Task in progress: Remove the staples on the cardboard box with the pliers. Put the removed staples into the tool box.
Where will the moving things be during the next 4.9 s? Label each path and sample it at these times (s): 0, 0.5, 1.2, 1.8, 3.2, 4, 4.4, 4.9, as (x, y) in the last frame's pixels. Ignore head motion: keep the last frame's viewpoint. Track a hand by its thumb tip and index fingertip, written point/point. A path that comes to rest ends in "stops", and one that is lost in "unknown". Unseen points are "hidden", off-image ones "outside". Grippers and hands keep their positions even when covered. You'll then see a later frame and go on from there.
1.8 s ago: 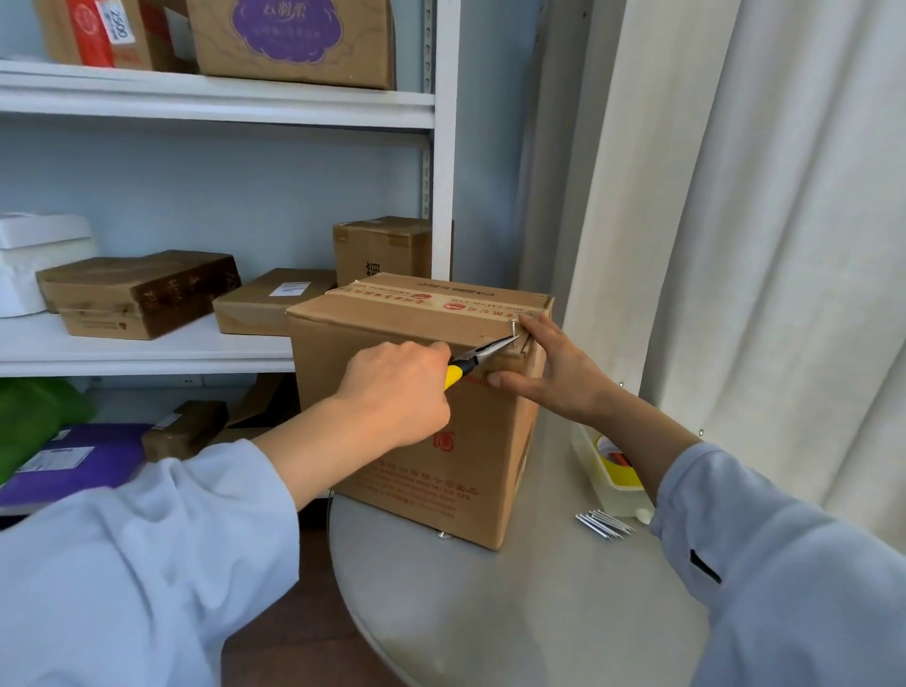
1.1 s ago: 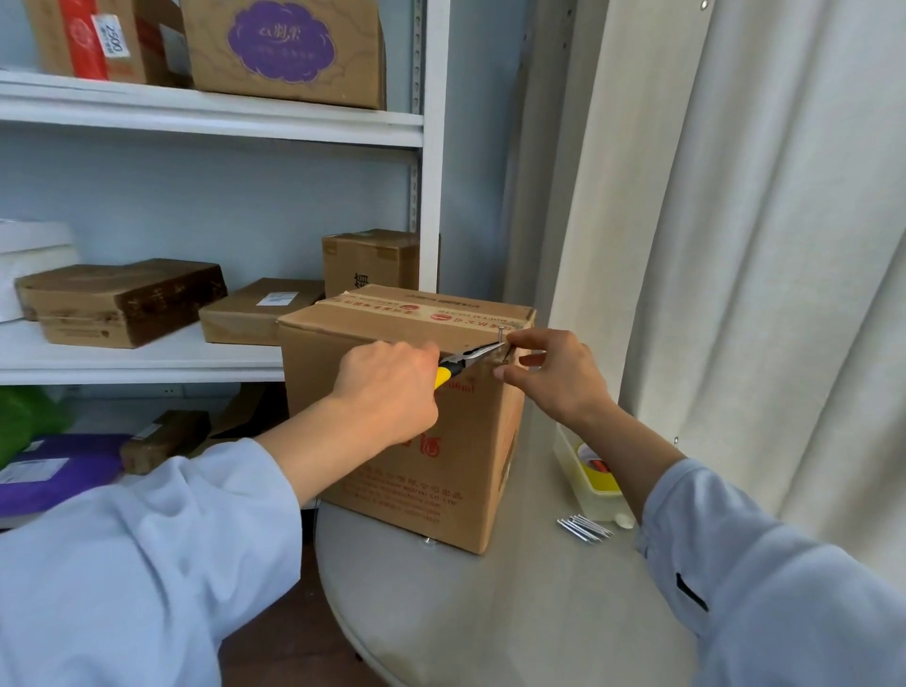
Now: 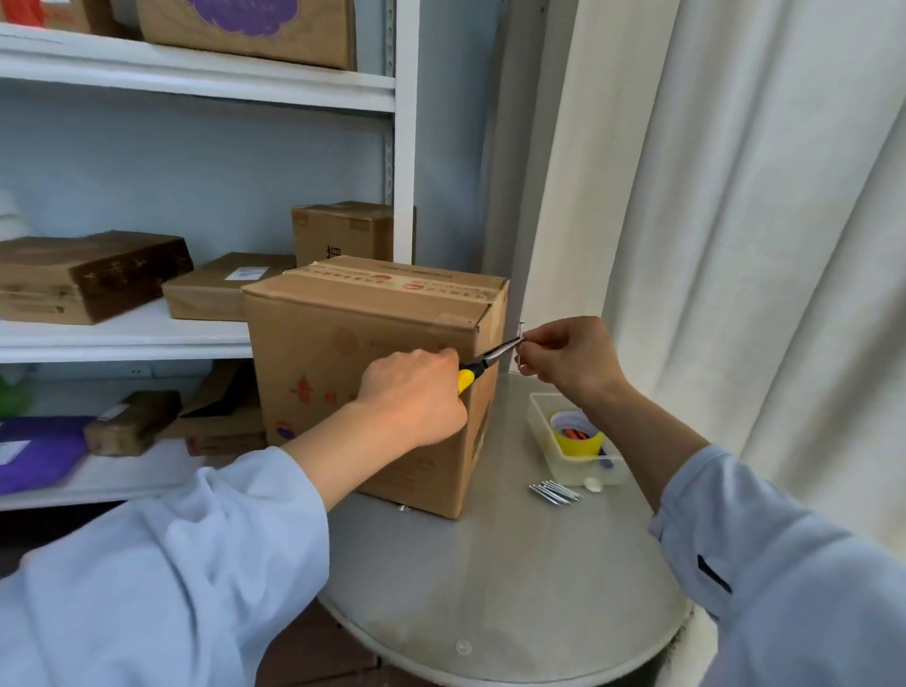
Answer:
yellow and black needle-nose pliers: (473, 370) (496, 510) (499, 522) (495, 516) (505, 537) stops
single silver nail: (520, 344) (559, 475) (567, 499) hidden hidden hidden hidden hidden
bunch of silver nails: (553, 493) (553, 493) (553, 493) (553, 493) (557, 503) (551, 491) (563, 486) (602, 425)
left hand: (448, 387)/(449, 372) (492, 523)/(492, 532) (497, 532)/(505, 542) (518, 488)/(492, 501) (519, 489)/(526, 468) (527, 447)/(539, 435) (526, 443)/(543, 435) (578, 438)/(572, 429)
right hand: (524, 347)/(515, 347) (564, 488)/(561, 489) (551, 503)/(554, 502) (538, 492)/(566, 485) (542, 510)/(544, 486) (555, 505)/(551, 479) (565, 504)/(577, 500) (607, 441)/(610, 443)

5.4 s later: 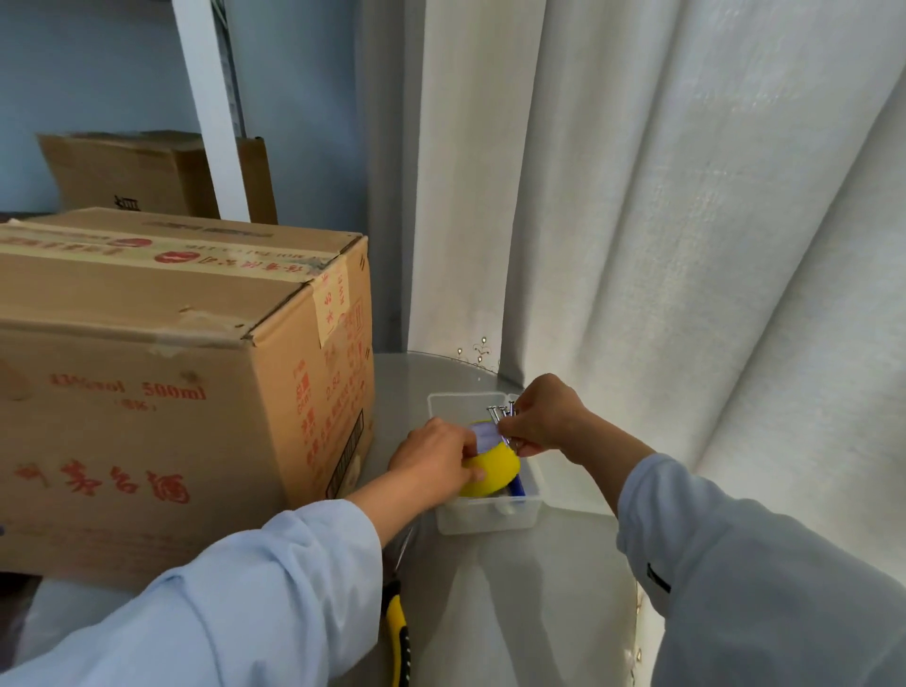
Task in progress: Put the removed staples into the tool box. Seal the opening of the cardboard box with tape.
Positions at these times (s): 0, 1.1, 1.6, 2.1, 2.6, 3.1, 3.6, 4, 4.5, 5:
yellow and black needle-nose pliers: (391, 602) (391, 602) (391, 602) (391, 602) (391, 602) (422, 549) (511, 417) (487, 408) (451, 421) (466, 433)
bunch of silver nails: (503, 419) (468, 434) (463, 441) (463, 443) stops
roll of yellow tape: (484, 460) (408, 376) (417, 421) (405, 410) (406, 436) (397, 455) (412, 575) (430, 578) stops
orange and black thread snips: (479, 453) (479, 453) (479, 453) (479, 453) (479, 453) (479, 453) (479, 453) (479, 453) (485, 444) (511, 435)
left hand: (485, 468)/(472, 454) (383, 355)/(388, 371) (410, 391)/(388, 395) (405, 388)/(380, 378) (402, 418)/(387, 409) (399, 436)/(379, 426) (454, 557)/(421, 563) (468, 415)/(446, 410) (422, 418)/(421, 417) (441, 425)/(440, 430)
right hand: (510, 427)/(517, 434) (471, 438)/(483, 434) (465, 450)/(470, 449) (457, 426)/(464, 429) (427, 491)/(445, 512) (443, 570)/(458, 550) (534, 426)/(543, 414) (503, 409)/(515, 410) (491, 444)/(497, 429) (497, 428)/(523, 418)

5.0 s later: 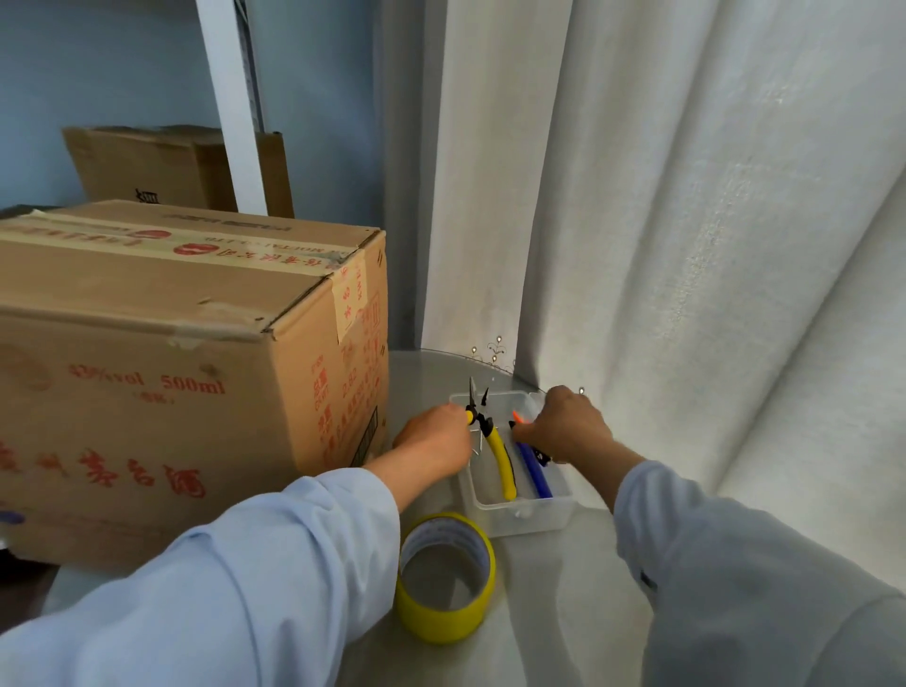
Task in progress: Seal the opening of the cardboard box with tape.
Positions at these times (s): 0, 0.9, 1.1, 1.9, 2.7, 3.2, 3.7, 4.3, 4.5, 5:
yellow and black needle-nose pliers: (481, 432) (501, 463) (511, 458) (491, 469) stops
roll of yellow tape: (443, 578) (443, 578) (443, 578) (443, 578) (444, 585) (448, 584) (443, 564) (391, 551) (394, 550) (398, 533)
orange and black thread snips: (529, 436) (535, 440) (536, 440) (524, 569) (494, 655) stops
left hand: (457, 424)/(455, 429) (474, 440)/(470, 427) (482, 439)/(483, 428) (429, 511)/(451, 489) (432, 599)/(426, 590) (431, 598)/(426, 585) (384, 550)/(387, 516) (317, 558)/(347, 573) (328, 544)/(356, 561) (362, 524)/(385, 517)
right hand: (513, 428)/(541, 418) (516, 436)/(533, 446) (520, 440)/(536, 446) (508, 544)/(528, 534) (445, 526)/(485, 552) (458, 528)/(452, 500) (474, 519)/(477, 524) (422, 507)/(414, 495) (423, 506)/(421, 494) (448, 461)/(423, 513)

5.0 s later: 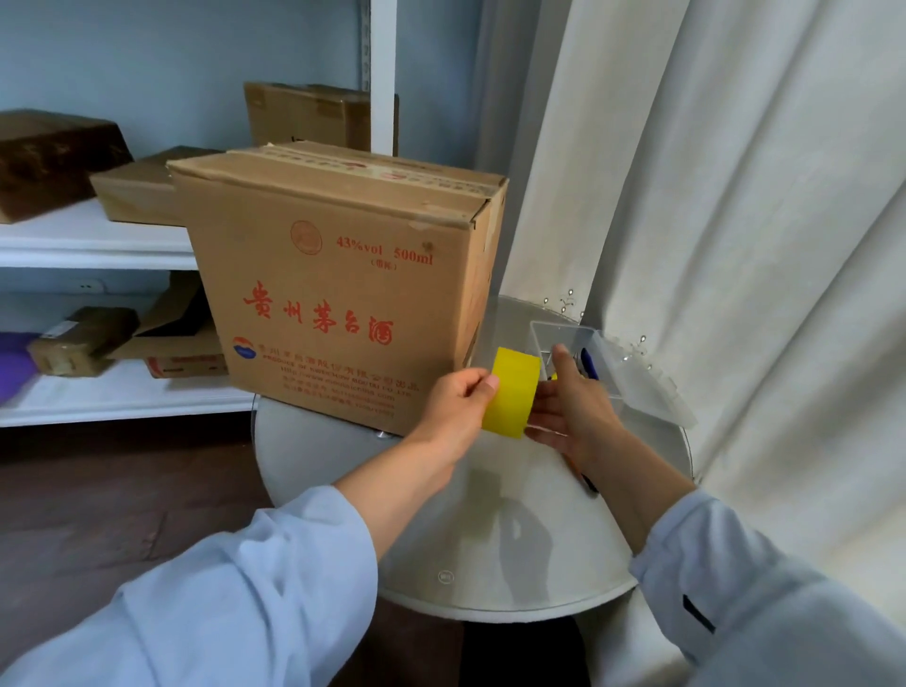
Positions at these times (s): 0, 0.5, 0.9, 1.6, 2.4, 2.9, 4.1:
roll of yellow tape: (511, 392) (512, 379) (508, 380) (519, 342) (524, 339) (511, 338) (516, 343)
left hand: (494, 375)/(508, 374) (509, 358)/(510, 372) (499, 390)/(507, 367) (500, 368)/(505, 334) (499, 354)/(514, 315) (495, 378)/(500, 352) (496, 347)/(506, 341)
right hand: (549, 351)/(524, 388) (527, 341)/(490, 350) (523, 360)/(487, 351) (521, 332)/(504, 319) (518, 337)/(509, 311) (522, 324)/(505, 319) (528, 328)/(499, 329)

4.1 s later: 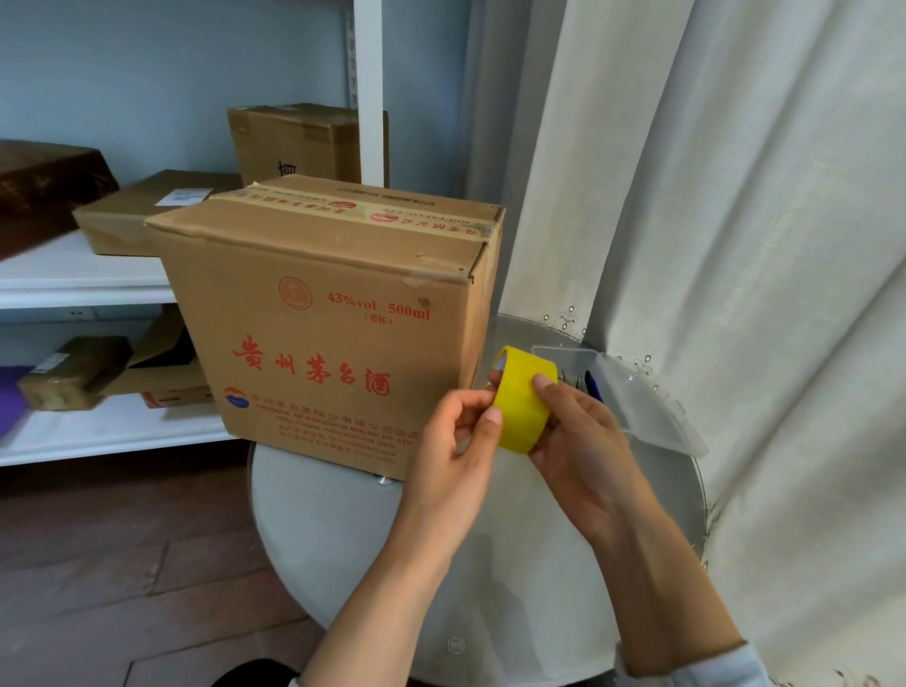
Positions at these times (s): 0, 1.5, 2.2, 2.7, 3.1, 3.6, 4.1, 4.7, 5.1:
roll of yellow tape: (521, 399) (519, 409) (516, 406) (521, 394) (516, 409) (513, 413) (510, 415) (521, 407) (521, 402)
left hand: (500, 407)/(511, 400) (524, 436)/(527, 445) (526, 437)/(541, 435) (527, 425)/(485, 403) (509, 360)/(510, 407) (508, 378)/(535, 394) (498, 376)/(523, 403) (516, 406)/(524, 381) (505, 403)/(512, 393)
right hand: (533, 382)/(502, 380) (528, 380)/(501, 383) (530, 376)/(516, 383) (539, 390)/(513, 388) (526, 403)/(520, 401) (519, 386)/(487, 388) (507, 409)/(484, 394) (517, 416)/(492, 391) (521, 416)/(496, 392)

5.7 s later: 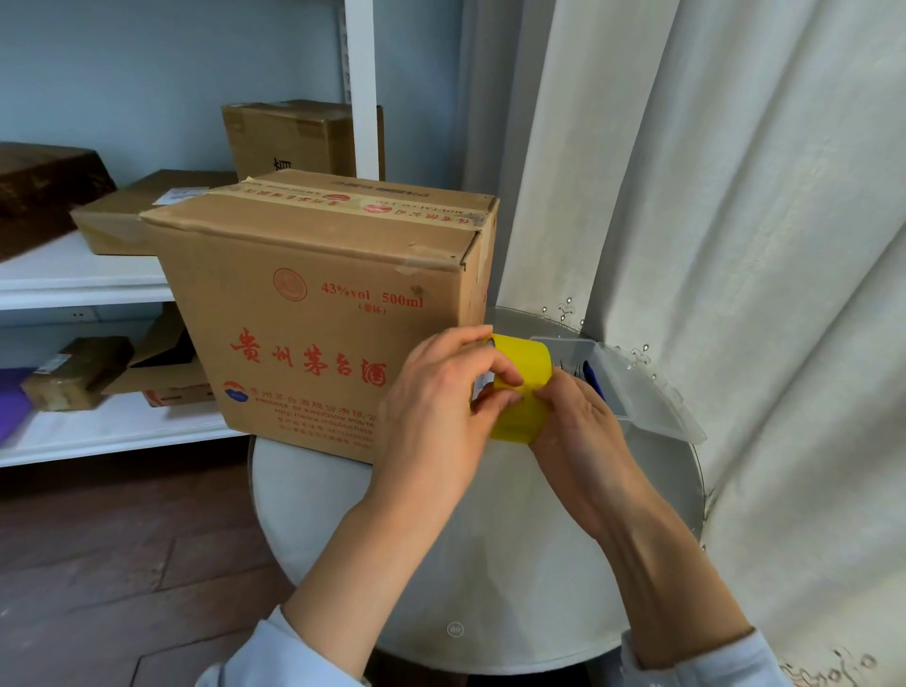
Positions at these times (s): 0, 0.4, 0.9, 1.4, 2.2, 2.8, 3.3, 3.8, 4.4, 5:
roll of yellow tape: (517, 388) (511, 392) (516, 388) (522, 391) (539, 412) (515, 419) (477, 416) (447, 372) (495, 365) (495, 348)
left hand: (516, 390)/(517, 378) (506, 378)/(511, 372) (521, 376)/(515, 376) (510, 337)/(520, 347) (537, 366)/(535, 350) (495, 349)/(504, 340) (487, 315)/(489, 327) (385, 254)/(377, 154) (426, 260)/(435, 229) (515, 261)/(510, 260)
right hand: (531, 393)/(505, 390) (505, 414)/(476, 378) (504, 423)/(484, 393) (503, 386)/(496, 362) (553, 355)/(551, 359) (509, 372)/(525, 305) (487, 352)/(498, 356) (456, 300)/(465, 316) (508, 291)/(511, 309) (508, 258)/(509, 272)

